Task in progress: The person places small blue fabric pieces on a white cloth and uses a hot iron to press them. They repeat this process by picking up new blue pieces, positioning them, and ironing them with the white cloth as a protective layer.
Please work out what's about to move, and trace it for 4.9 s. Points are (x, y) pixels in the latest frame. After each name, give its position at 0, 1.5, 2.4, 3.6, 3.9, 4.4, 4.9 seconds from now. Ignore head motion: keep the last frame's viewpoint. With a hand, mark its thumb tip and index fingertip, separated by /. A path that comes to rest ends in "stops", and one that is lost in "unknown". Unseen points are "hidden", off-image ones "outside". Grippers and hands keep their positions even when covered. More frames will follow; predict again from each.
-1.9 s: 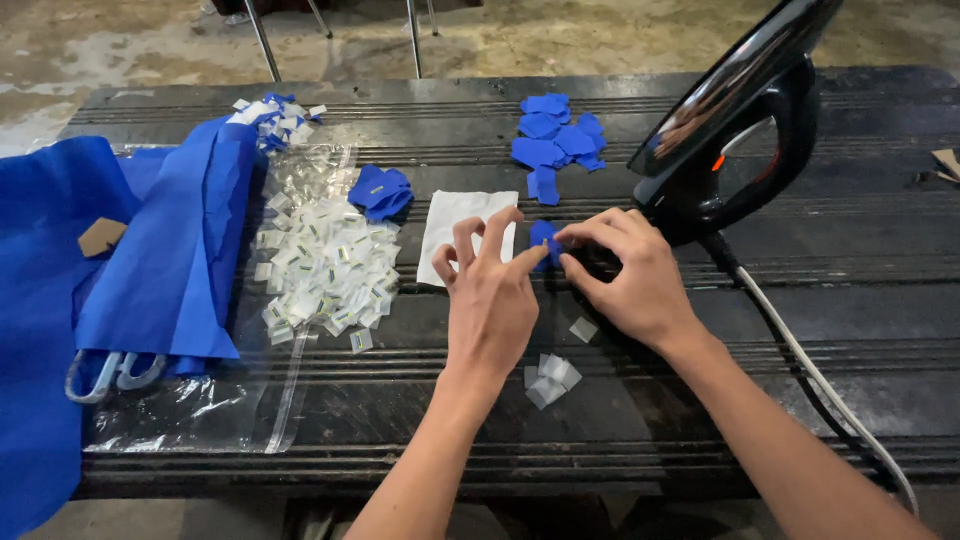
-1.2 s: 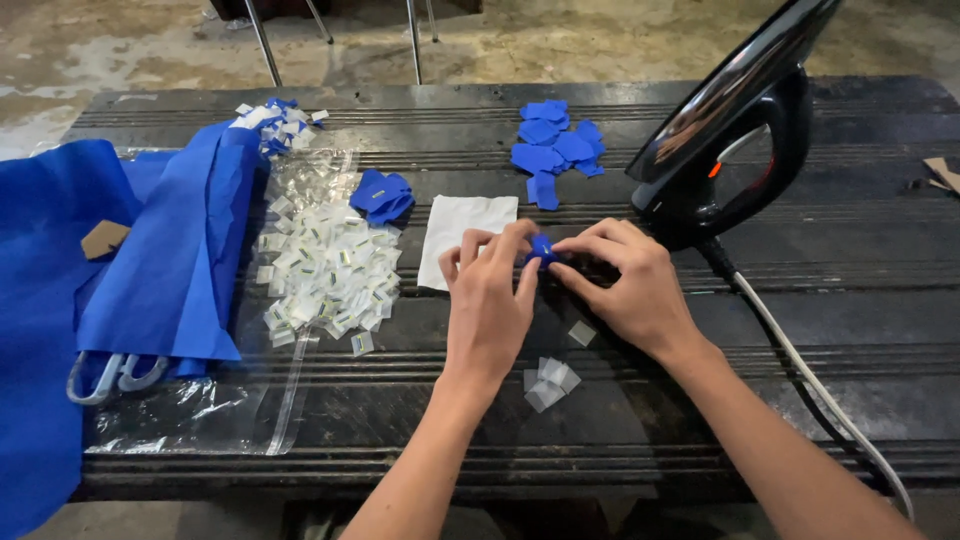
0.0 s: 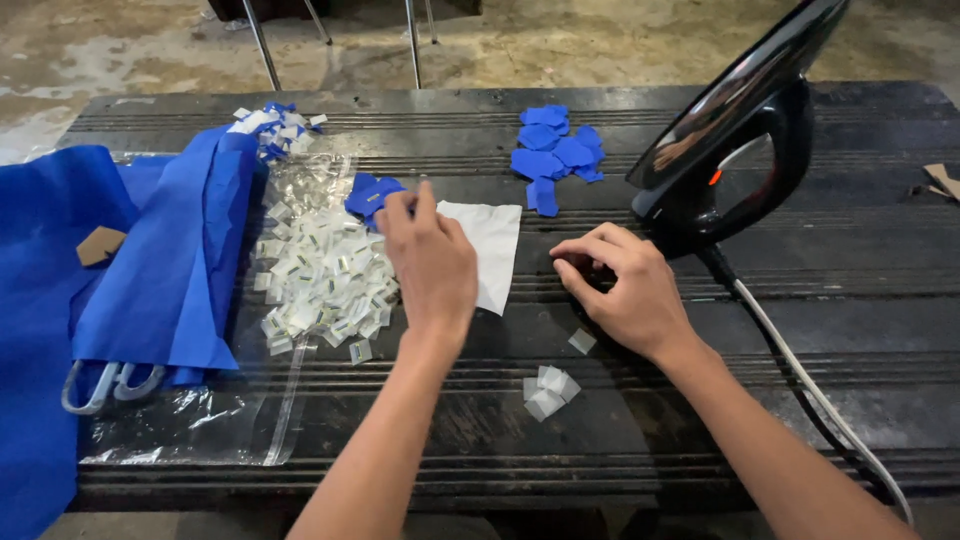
small blue fabric piece: (542, 195) (556, 248) (546, 248) stops
left hand: (439, 222)/(431, 189) (569, 286)/(565, 247) (520, 248)/(520, 237) (514, 254)/(513, 250) (497, 250)/(499, 237) (377, 253)/(357, 244) (362, 250)/(352, 228)
right hand: (553, 264)/(555, 256) (598, 250)/(582, 230) (564, 254)/(567, 245) (553, 264)/(554, 247) stops

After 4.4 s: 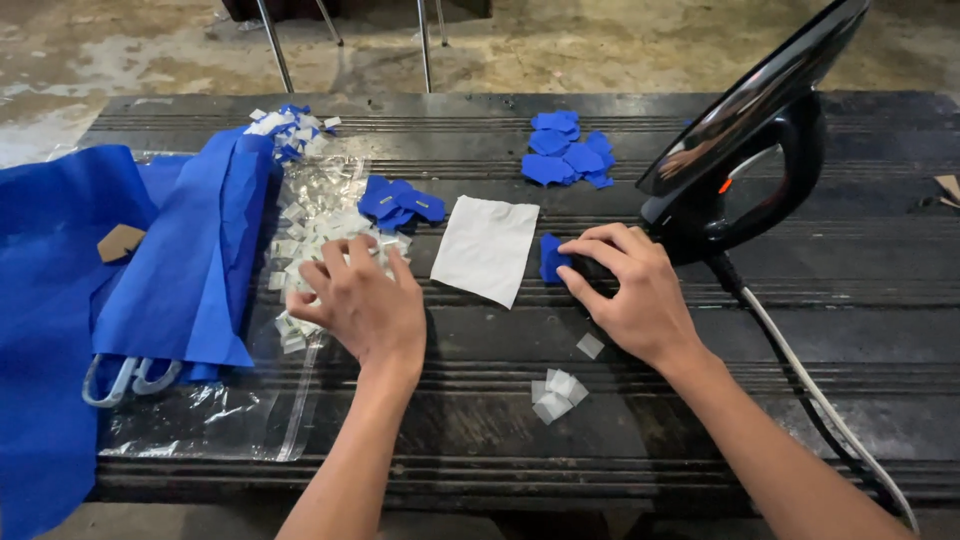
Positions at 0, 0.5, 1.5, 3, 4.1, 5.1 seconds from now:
small translucent transfer label: hidden hidden (545, 255) hidden (579, 261) (567, 252)
left hand: (389, 255)/(370, 246) (376, 252)/(367, 230) (542, 249)/(519, 225) (363, 227)/(345, 208) (580, 274)/(567, 252) (562, 262)/(558, 230)
right hand: (560, 268)/(566, 253) (562, 267)/(564, 247) (568, 256)/(571, 237) (572, 261)/(576, 262) (582, 266)/(585, 255) (568, 266)/(576, 255)

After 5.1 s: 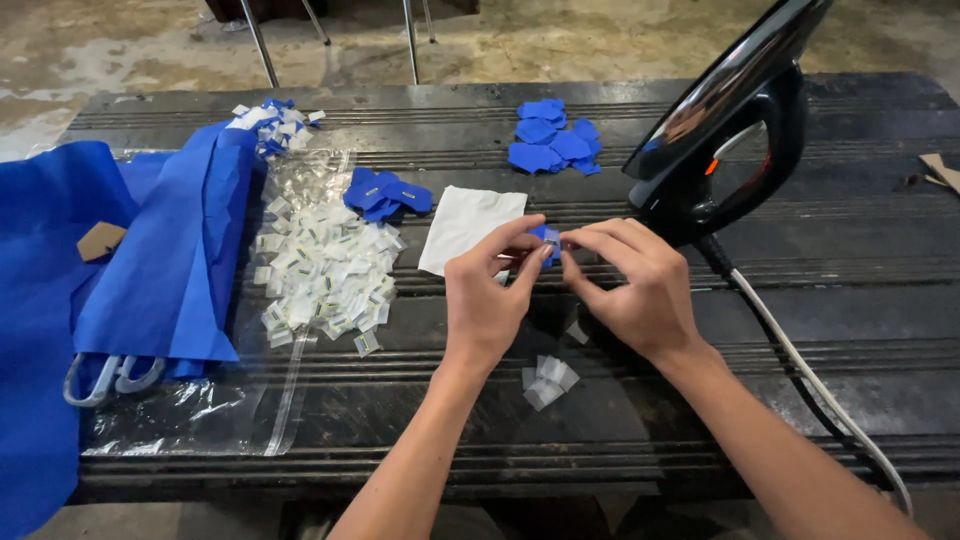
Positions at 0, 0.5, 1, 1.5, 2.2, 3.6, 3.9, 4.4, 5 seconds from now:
left hand: (547, 247)/(543, 215) (544, 252)/(546, 225) (545, 247)/(553, 231) (528, 249)/(532, 227) (527, 258)/(529, 242) stops
right hand: (554, 251)/(562, 240) (540, 266)/(551, 238) (546, 258)/(553, 236) (556, 246)/(563, 231) (552, 251)/(539, 240) (545, 248)/(545, 232) stops

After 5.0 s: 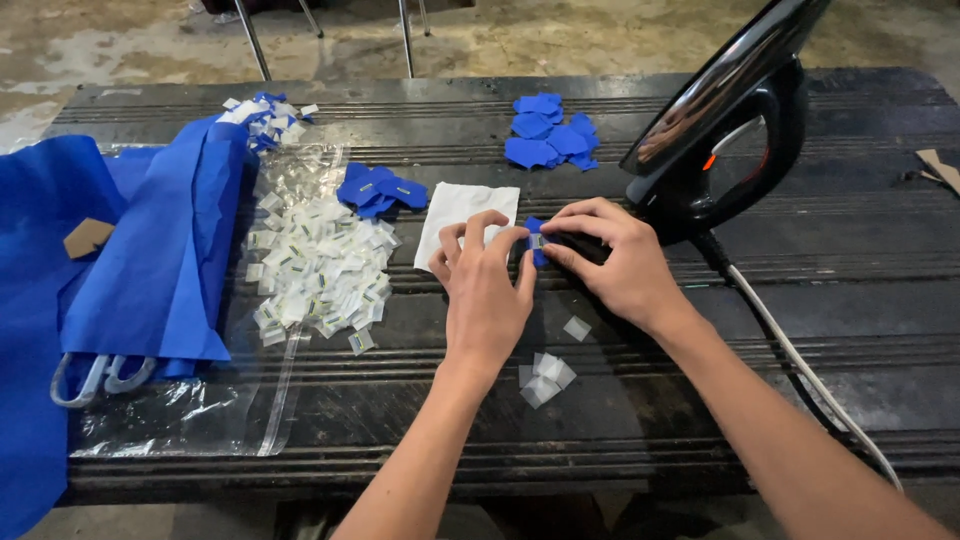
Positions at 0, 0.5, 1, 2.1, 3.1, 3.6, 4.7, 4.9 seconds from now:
white pressing cloth: (466, 233) (466, 233) (466, 233) (466, 233) (475, 221) (460, 221) (543, 247) (540, 247)
left hand: (528, 257)/(526, 238) (528, 256)/(526, 240) (528, 256)/(526, 238) (526, 256)/(526, 238) (475, 256)/(442, 203) (435, 232)/(404, 187) (515, 238)/(493, 218) (512, 238)/(488, 218)
right hand: (544, 247)/(543, 230) (545, 245)/(544, 227) (540, 247)/(543, 229) (551, 251)/(551, 229) (571, 223)/(561, 214) (571, 221)/(562, 217) (571, 219)/(588, 235) (567, 221)/(585, 238)

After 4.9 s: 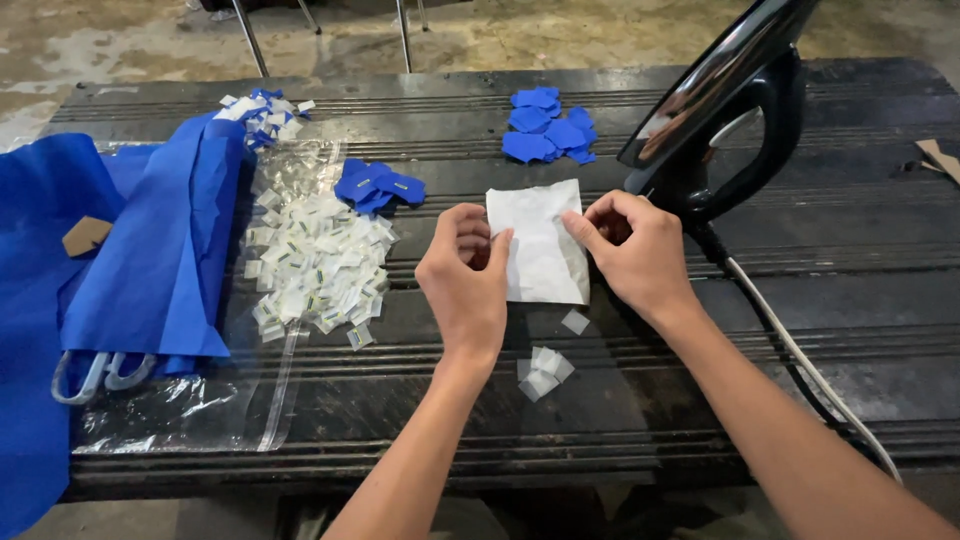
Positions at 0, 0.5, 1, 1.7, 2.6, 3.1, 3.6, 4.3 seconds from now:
black clothes iron: (717, 116) (717, 116) (717, 116) (694, 98) (674, 237) (674, 234) (677, 229) (675, 193)
left hand: (508, 233)/(484, 212) (505, 235)/(484, 219) (485, 230)/(488, 225) (483, 227)/(489, 231) (500, 240)/(494, 236) stops
right hand: (564, 215)/(582, 232) (563, 211)/(595, 227) (680, 184)/(702, 208) (726, 82)/(748, 96) (609, 194)/(672, 190) (609, 192)/(673, 193) (615, 185)/(677, 184) (633, 136)/(680, 150)

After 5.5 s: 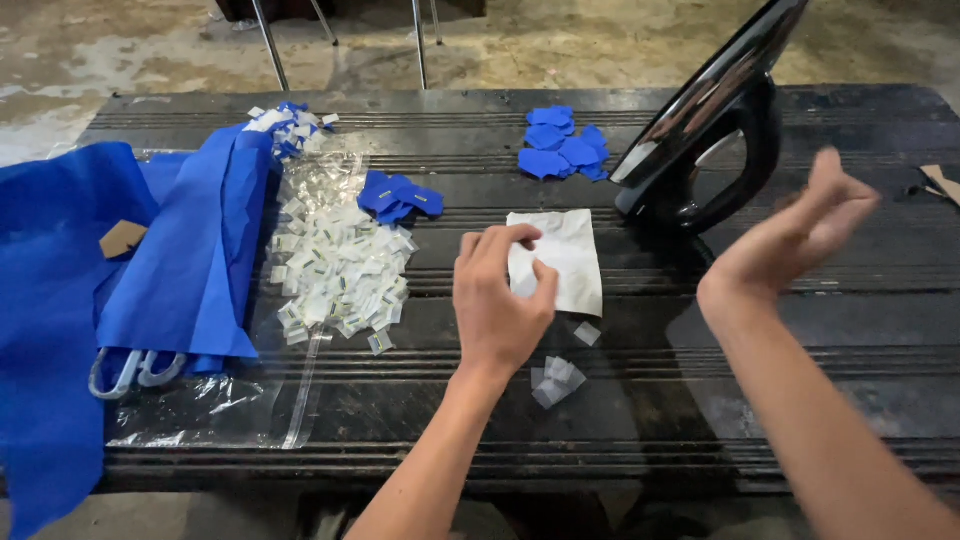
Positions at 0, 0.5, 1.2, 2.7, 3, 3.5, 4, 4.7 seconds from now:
white pressing cloth: (555, 261) (553, 261) (551, 239) (486, 249) (485, 256) stops
left hand: (537, 265)/(540, 242) (561, 318)/(554, 258) (549, 266)/(549, 233) (528, 272)/(498, 257) (508, 257)/(505, 244) (550, 278)/(543, 211) (554, 278)/(558, 244) (554, 273)/(555, 252)
right hand: (840, 172)/(819, 188) (621, 244)/(622, 233) (615, 246)/(623, 251) (565, 267)/(571, 256) (567, 261)/(570, 250) (566, 261)/(566, 233) (571, 261)/(570, 235) (574, 260)/(571, 237)

